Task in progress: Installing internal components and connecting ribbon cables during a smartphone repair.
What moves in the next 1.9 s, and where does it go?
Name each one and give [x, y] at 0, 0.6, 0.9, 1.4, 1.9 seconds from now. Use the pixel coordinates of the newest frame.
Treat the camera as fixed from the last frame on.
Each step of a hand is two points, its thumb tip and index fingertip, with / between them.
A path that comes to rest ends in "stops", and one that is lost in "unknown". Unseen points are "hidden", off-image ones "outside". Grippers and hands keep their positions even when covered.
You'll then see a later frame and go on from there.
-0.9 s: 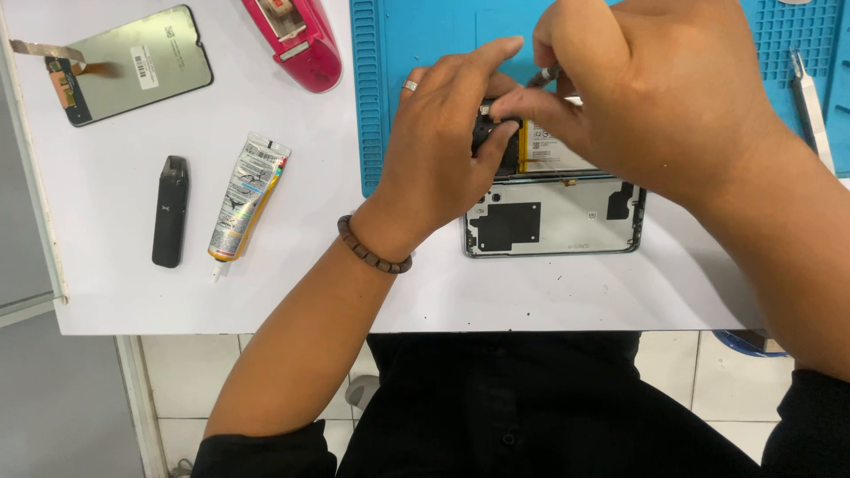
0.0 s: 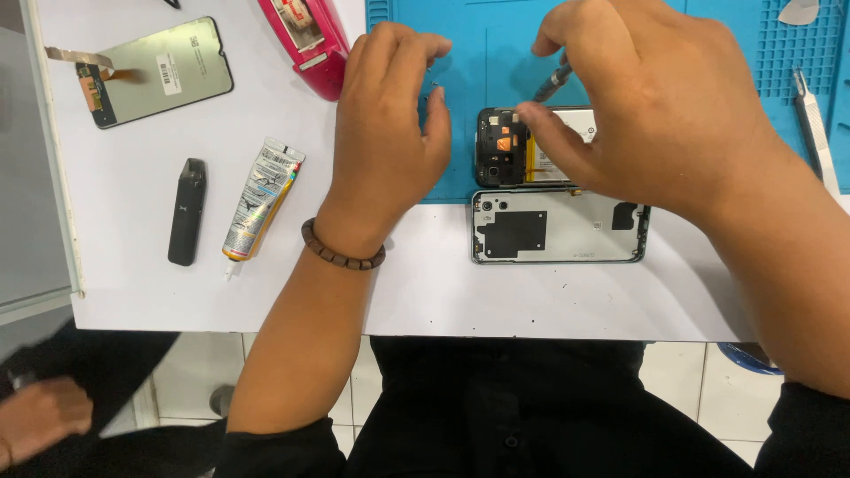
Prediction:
silver precision screwdriver: [558, 76] [556, 74] [558, 72] [630, 20] [621, 26]
left hand: [433, 91]/[447, 54] [442, 102]/[440, 110] [463, 104]/[464, 109] [486, 100]/[474, 52] [482, 98]/[469, 50]
right hand: [538, 99]/[560, 50] [544, 87]/[553, 50] [543, 82]/[555, 41] [577, 21]/[607, 20] [566, 27]/outside

